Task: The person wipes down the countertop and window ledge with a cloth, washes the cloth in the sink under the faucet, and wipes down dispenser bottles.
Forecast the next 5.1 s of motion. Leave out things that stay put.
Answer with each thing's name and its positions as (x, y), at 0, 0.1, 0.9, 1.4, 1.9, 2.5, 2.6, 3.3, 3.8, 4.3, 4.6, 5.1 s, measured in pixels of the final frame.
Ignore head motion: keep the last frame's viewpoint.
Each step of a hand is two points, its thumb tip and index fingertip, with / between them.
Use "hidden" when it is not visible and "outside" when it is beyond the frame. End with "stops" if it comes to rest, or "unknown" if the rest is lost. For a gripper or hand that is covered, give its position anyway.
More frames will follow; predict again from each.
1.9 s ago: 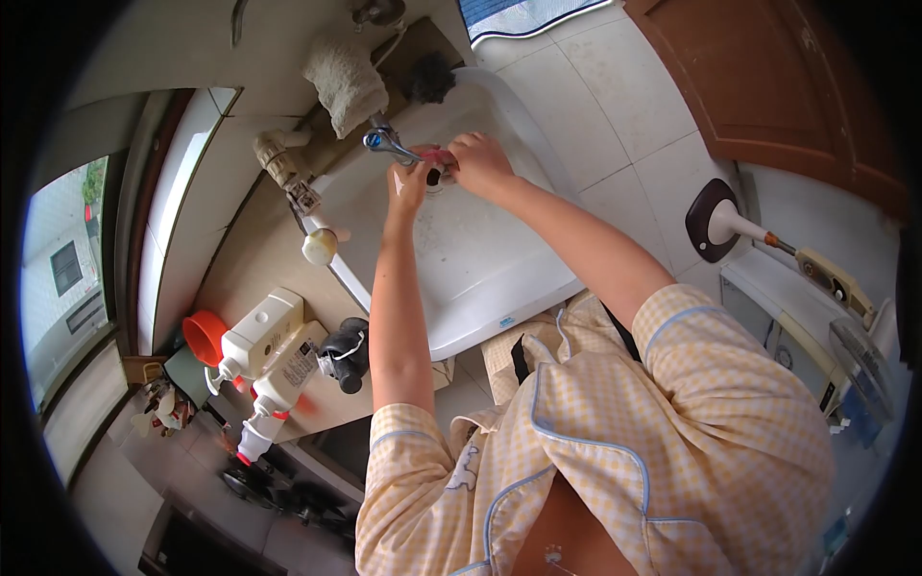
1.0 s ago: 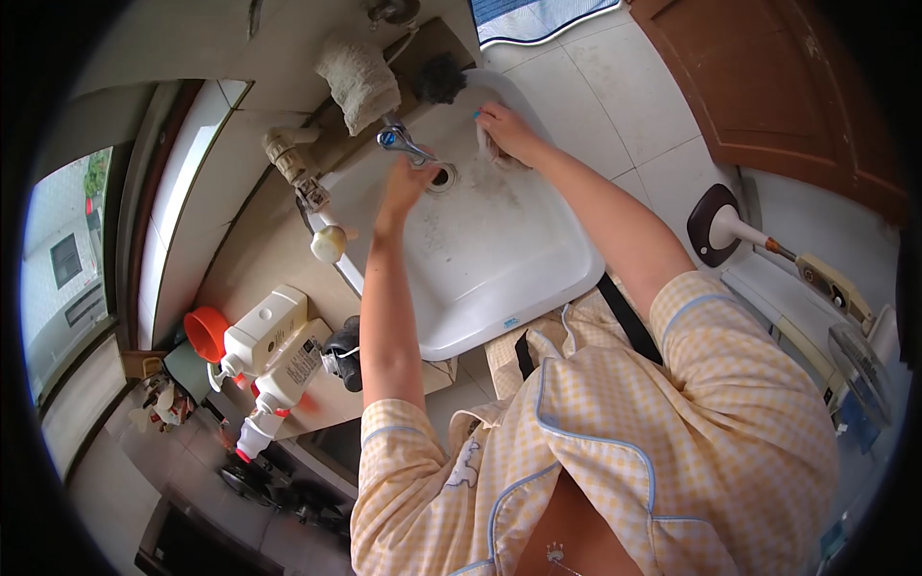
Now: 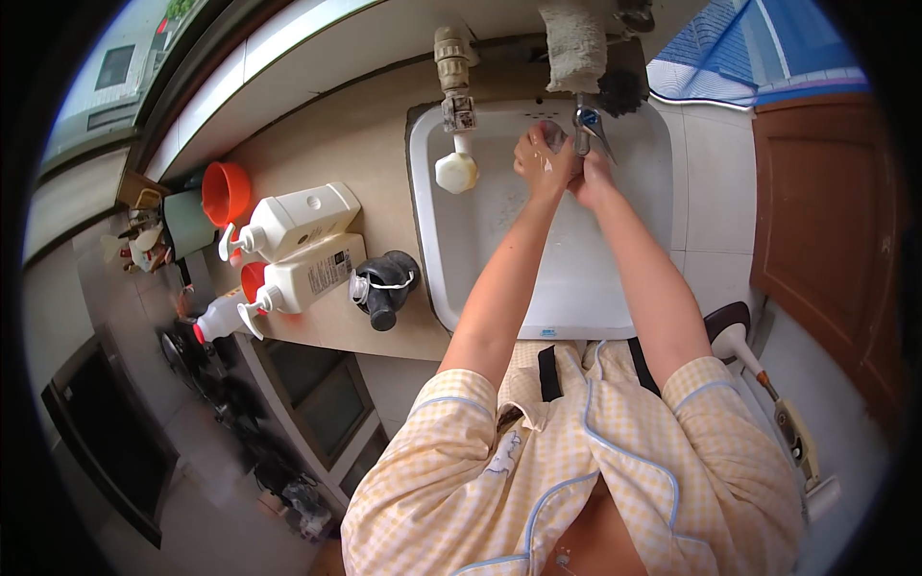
pink-edged cleaning cloth: (562, 148) (566, 151) (588, 165) (572, 174) (572, 229) (593, 277) (597, 284) (603, 266) (614, 291) (561, 279) (501, 300) (448, 299)
left hand: (566, 139)/(540, 126) (571, 138)/(555, 130) (580, 138)/(583, 142) (555, 156)/(559, 155) (553, 218)/(559, 218) (618, 273)/(613, 270) (622, 279)/(614, 276) (600, 264)/(595, 252) (609, 269)/(605, 270) (553, 309)/(538, 275) (500, 308)/(481, 286) (415, 289)/(403, 280)
right hand: (576, 139)/(561, 139) (577, 137)/(560, 140) (585, 153)/(585, 155) (618, 181)/(607, 160) (582, 230)/(577, 201) (601, 255)/(587, 244) (604, 258)/(593, 246) (604, 276)/(605, 269) (609, 305)/(625, 292) (568, 276)/(567, 254) (509, 308)/(513, 287) (483, 309)/(488, 301)

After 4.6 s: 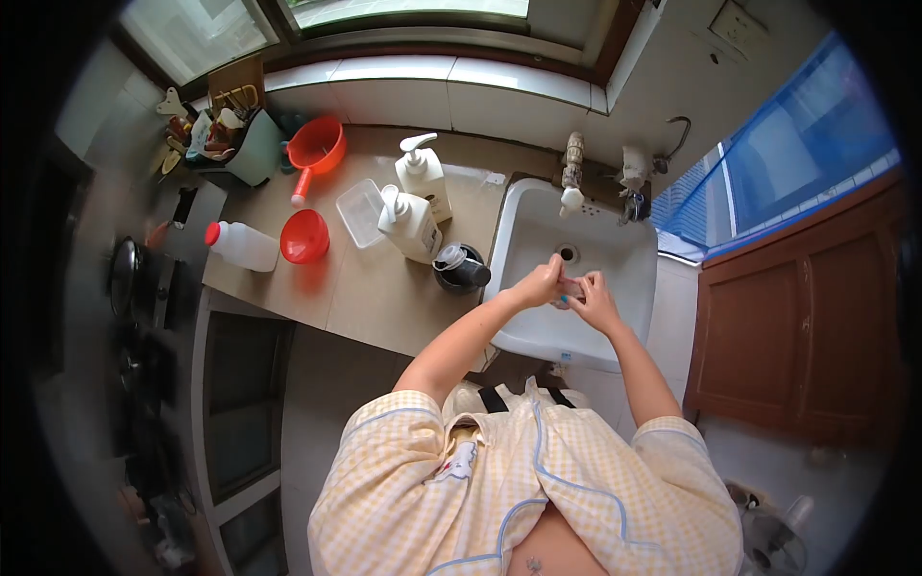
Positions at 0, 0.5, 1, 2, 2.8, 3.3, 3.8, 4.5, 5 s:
pink-edged cleaning cloth: (569, 289) (549, 267) (580, 149) (537, 77) (414, 66) (508, 79) (521, 83) (350, 72) (307, 78)
left hand: (568, 294)/(562, 273) (553, 236)/(544, 231) (535, 117)/(538, 114) (533, 90)/(543, 75) (426, 74)/(428, 56) (511, 96)/(515, 73) (519, 101)/(536, 73) (350, 79)/(360, 59) (305, 78)/(307, 64)
right hand: (570, 299)/(578, 283) (558, 291)/(558, 290) (622, 140)/(621, 142) (538, 94)/(551, 78) (424, 84)/(430, 59) (524, 107)/(521, 75) (534, 114)/(538, 79) (368, 91)/(358, 71) (315, 94)/(311, 72)

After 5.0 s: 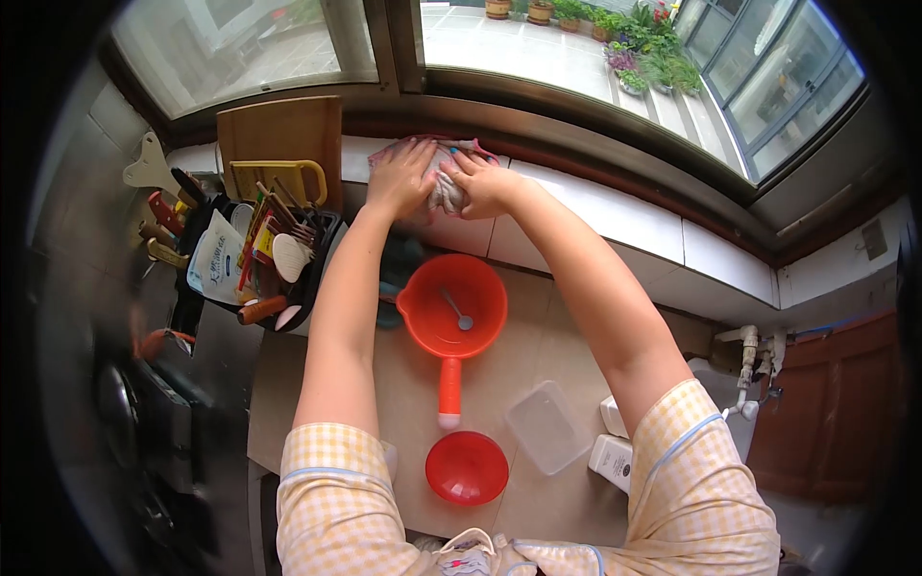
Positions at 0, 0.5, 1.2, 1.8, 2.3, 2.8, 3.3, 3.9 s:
pink-edged cleaning cloth: (435, 174) (425, 176) (737, 285) (720, 312) (629, 269) (646, 284) (677, 305) (687, 304)
left hand: (432, 174)/(432, 142) (425, 170)/(418, 141) (732, 291)/(755, 279) (724, 336)/(714, 333) (644, 281)/(631, 289) (665, 293)/(652, 308) (695, 310)/(682, 323) (702, 312)/(694, 319)
right hand: (459, 217)/(442, 164) (452, 217)/(437, 165) (760, 360)/(765, 345) (741, 469)/(748, 461) (704, 508)/(707, 500) (687, 479)/(693, 470) (665, 396)/(668, 389) (666, 397)/(668, 390)

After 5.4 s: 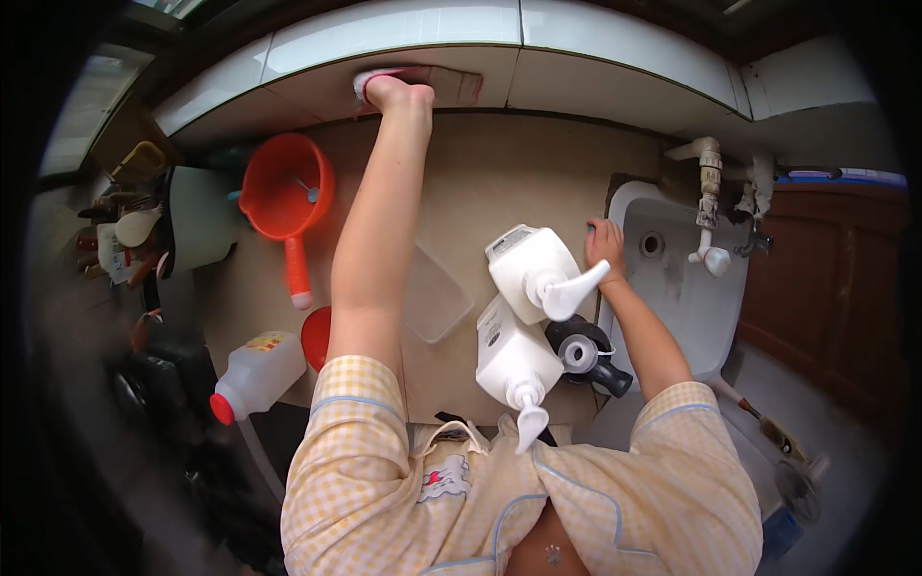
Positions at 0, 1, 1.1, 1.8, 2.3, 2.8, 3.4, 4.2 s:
pink-edged cleaning cloth: (415, 86) (428, 529) (437, 527) (621, 554) (810, 386) (779, 393) (798, 373) (777, 362)
large white pump bottle: (514, 353) (514, 353) (510, 345) (722, 428) (746, 397) (788, 367) (790, 356) (772, 377)
left hand: (352, 93)/(346, 72) (387, 528)/(408, 532) (400, 524)/(416, 528) (637, 555)/(647, 536) (809, 396)/(816, 376) (789, 395)/(787, 377) (795, 384)/(805, 360) (797, 355)/(797, 329)
right hand: (590, 232)/(591, 223) (516, 410)/(581, 363) (500, 397)/(564, 352) (789, 446)/(779, 433) (799, 396)/(796, 369) (823, 385)/(832, 352) (836, 369)/(837, 327) (802, 407)/(824, 358)

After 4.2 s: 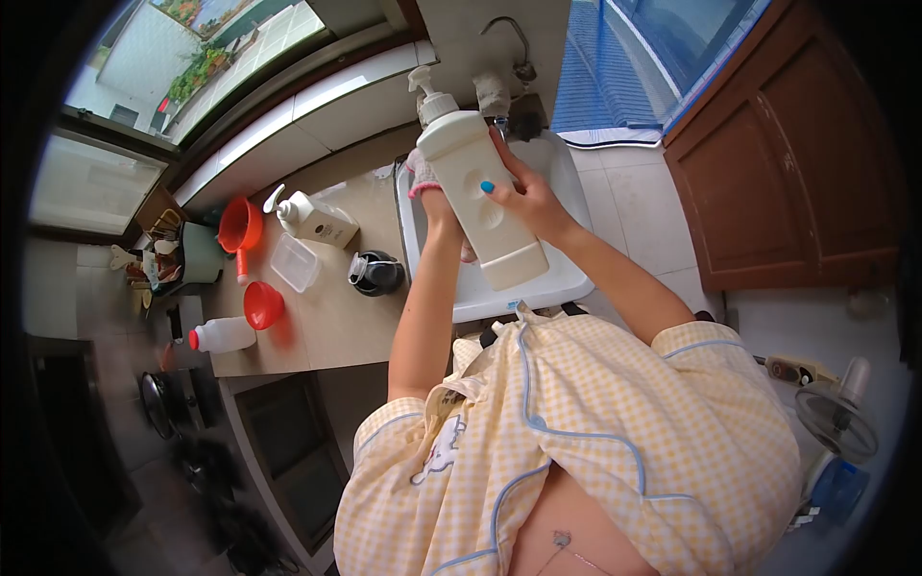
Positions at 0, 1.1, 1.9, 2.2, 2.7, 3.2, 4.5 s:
pink-edged cleaning cloth: (424, 173) (438, 161) (466, 193) (440, 184) (448, 186) (450, 174) (462, 189)
large white pump bottle: (483, 199) (496, 194) (509, 134) (506, 126) (534, 125) (506, 128) (465, 158)
left hand: (428, 152)/(453, 141) (433, 145)/(465, 142) (461, 200)/(425, 179) (413, 182)/(429, 165) (397, 173)/(426, 145) (471, 168)/(427, 151) (423, 158)/(448, 157)
right hand: (489, 188)/(491, 131) (497, 172)/(511, 123) (516, 117)/(559, 104) (517, 101)/(555, 73) (578, 92)/(545, 80) (538, 103)/(543, 91) (462, 154)/(500, 75)

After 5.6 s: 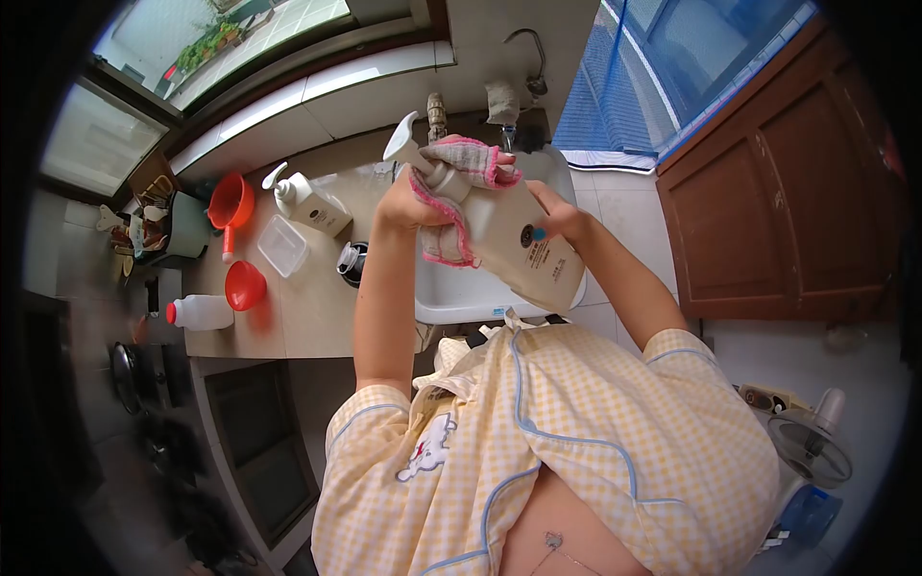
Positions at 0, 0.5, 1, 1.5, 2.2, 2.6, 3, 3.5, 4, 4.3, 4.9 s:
pink-edged cleaning cloth: (458, 194) (449, 181) (452, 215) (444, 233) (398, 193) (377, 175) (485, 210) (430, 192) (487, 270) (472, 271) (385, 280)
large white pump bottle: (519, 238) (497, 178) (506, 209) (512, 238) (460, 197) (465, 223) (493, 176) (488, 184) (505, 178) (492, 210) (422, 163)
left hand: (445, 215)/(489, 157) (444, 147)/(438, 136) (450, 197)/(447, 164) (433, 248)/(455, 192) (428, 180)/(398, 169) (397, 169)/(407, 161) (521, 258)/(506, 196) (418, 177)/(458, 146) (452, 240)/(483, 218) (445, 242)/(482, 226) (375, 249)/(386, 260)
right hand: (536, 240)/(481, 196) (480, 208)/(485, 138) (530, 228)/(493, 152) (546, 233)/(490, 198) (453, 226)/(456, 153) (482, 234)/(482, 173) (506, 213)/(524, 137) (515, 246)/(538, 156) (514, 232)/(538, 157) (499, 270)/(516, 195) (422, 194)/(446, 151)

